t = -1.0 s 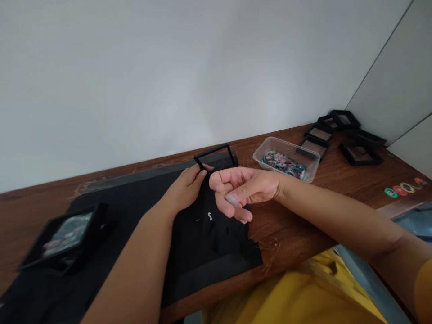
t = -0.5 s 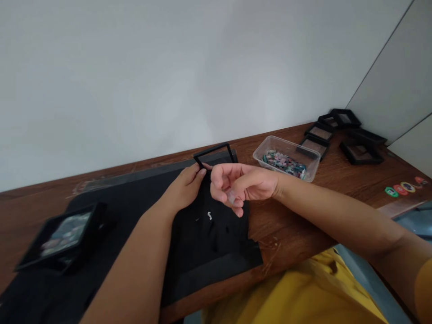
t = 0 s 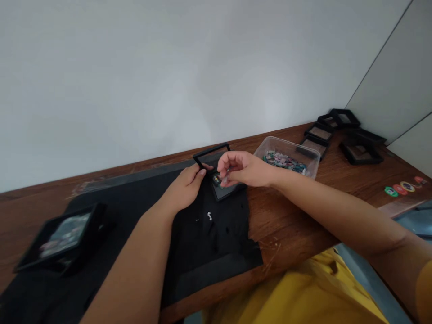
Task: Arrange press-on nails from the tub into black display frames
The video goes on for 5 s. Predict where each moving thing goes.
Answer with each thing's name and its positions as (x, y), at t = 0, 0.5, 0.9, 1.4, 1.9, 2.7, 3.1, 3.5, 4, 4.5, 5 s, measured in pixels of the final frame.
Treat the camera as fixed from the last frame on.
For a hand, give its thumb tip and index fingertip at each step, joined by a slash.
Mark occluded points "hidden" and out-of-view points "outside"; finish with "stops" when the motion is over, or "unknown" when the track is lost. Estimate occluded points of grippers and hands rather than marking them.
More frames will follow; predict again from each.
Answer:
pale pink press-on nail: (223, 181) (226, 177) (227, 177) (227, 175) hidden hidden hidden (229, 173) stops
right hand: (227, 180)/(222, 170) (238, 177)/(228, 181) (240, 178)/(230, 185) (239, 178)/(228, 183) (229, 173)/(218, 175) (230, 172)/(224, 170) (231, 179)/(227, 178) (234, 181)/(231, 185) (230, 174)/(230, 174) (277, 159)/(273, 154) (278, 156)/(276, 151)

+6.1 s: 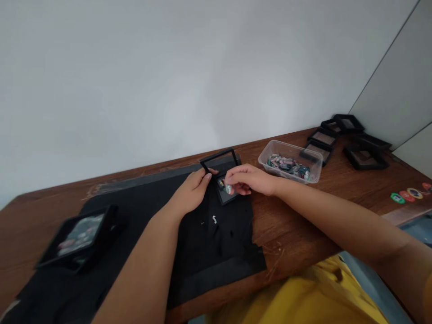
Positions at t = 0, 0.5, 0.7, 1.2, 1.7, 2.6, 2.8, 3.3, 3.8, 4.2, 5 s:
green press-on nail: (229, 189) (219, 202) (222, 217) (215, 225) (213, 224) (214, 217) (210, 214) (214, 215) (218, 216) stops
right hand: (222, 181)/(228, 188) (220, 198)/(222, 197) (219, 197)/(222, 194) (218, 226)/(218, 217) (216, 222)/(219, 223) (219, 212)/(215, 216) (217, 210)/(210, 213) (227, 213)/(224, 219) (226, 211)/(221, 214) (225, 212)/(224, 215) (220, 215)/(225, 215)

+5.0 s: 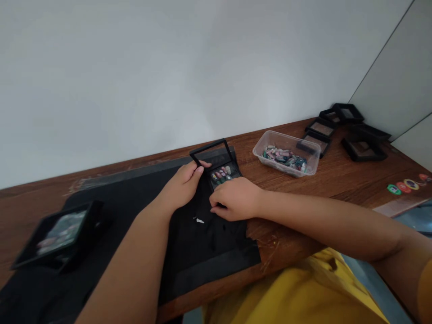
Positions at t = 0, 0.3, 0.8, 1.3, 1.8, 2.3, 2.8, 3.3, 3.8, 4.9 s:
green press-on nail: (211, 211) (211, 209) (210, 207) (211, 209) (206, 172) (206, 169) (203, 170) (200, 174) (202, 176) (203, 184)
left hand: (204, 165)/(210, 166) (203, 165)/(210, 166) (203, 166)/(210, 166) (198, 165)/(197, 155) (189, 161)/(188, 154) (206, 169)/(205, 166) (204, 168)/(200, 165) (198, 171)/(194, 166) (200, 172)/(197, 168) (205, 183)/(200, 177)
right hand: (213, 209)/(219, 209) (212, 207)/(214, 206) (213, 206)/(217, 205) (214, 208)/(216, 205) (202, 175)/(210, 177) (195, 181)/(209, 175) (197, 183)/(197, 172) (199, 180)/(189, 173) (201, 190)/(200, 174) (201, 203)/(206, 180)

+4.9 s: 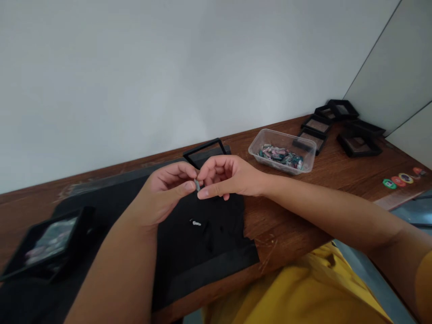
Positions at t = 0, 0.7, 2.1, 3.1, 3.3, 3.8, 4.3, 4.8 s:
green press-on nail: (198, 185) (197, 186) (204, 196) (203, 179) (202, 182) (201, 181) (200, 175) (203, 170)
right hand: (195, 204)/(201, 181) (194, 203)/(197, 184) (195, 215)/(209, 188) (201, 177)/(203, 180) (200, 180)/(205, 182) (202, 180)/(201, 183) (205, 171)/(198, 174) (206, 165)/(200, 166)

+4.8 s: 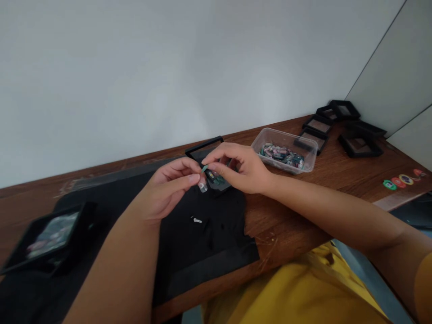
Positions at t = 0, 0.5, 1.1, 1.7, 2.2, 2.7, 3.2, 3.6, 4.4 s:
green press-on nail: (205, 168) (201, 177) hidden hidden hidden hidden hidden hidden hidden
silver glitter press-on nail: (203, 186) (204, 192) (201, 183) (201, 178) (203, 178) (202, 178) (198, 177) (201, 181) (205, 192)
left hand: (202, 176)/(199, 174) (207, 180)/(204, 175) (205, 173)/(203, 165) (205, 168)/(201, 158) (205, 168)/(202, 159) (204, 168)/(202, 160) (200, 166)/(197, 160) (203, 172)/(201, 167) (211, 185)/(211, 181)
right hand: (208, 163)/(201, 164) (207, 172)/(199, 177) (224, 162)/(226, 165) (234, 172)/(237, 170) (235, 160)/(231, 155) (236, 163)/(229, 161) (233, 163)/(227, 161) (231, 166)/(230, 167) (231, 177)/(229, 177)

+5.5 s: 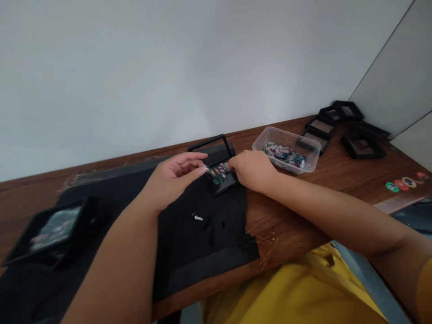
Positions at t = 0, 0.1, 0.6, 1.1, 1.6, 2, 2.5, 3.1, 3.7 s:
silver glitter press-on nail: (207, 169) (206, 168) (226, 167) hidden hidden hidden hidden hidden hidden
left hand: (210, 169)/(207, 158) (210, 167)/(210, 157) (224, 168)/(227, 168) (231, 179)/(235, 180) (221, 169)/(221, 165) (216, 163)/(218, 159) (219, 169)/(215, 163) (218, 169)/(208, 163) (214, 166)/(208, 162)
right hand: (238, 167)/(232, 170) (239, 166)/(232, 169) (235, 160)/(233, 160) (235, 159)/(232, 161) (233, 160)/(228, 162) (225, 158)/(218, 162) (218, 158)/(210, 161) (220, 163)/(206, 160) (226, 160)/(218, 156)

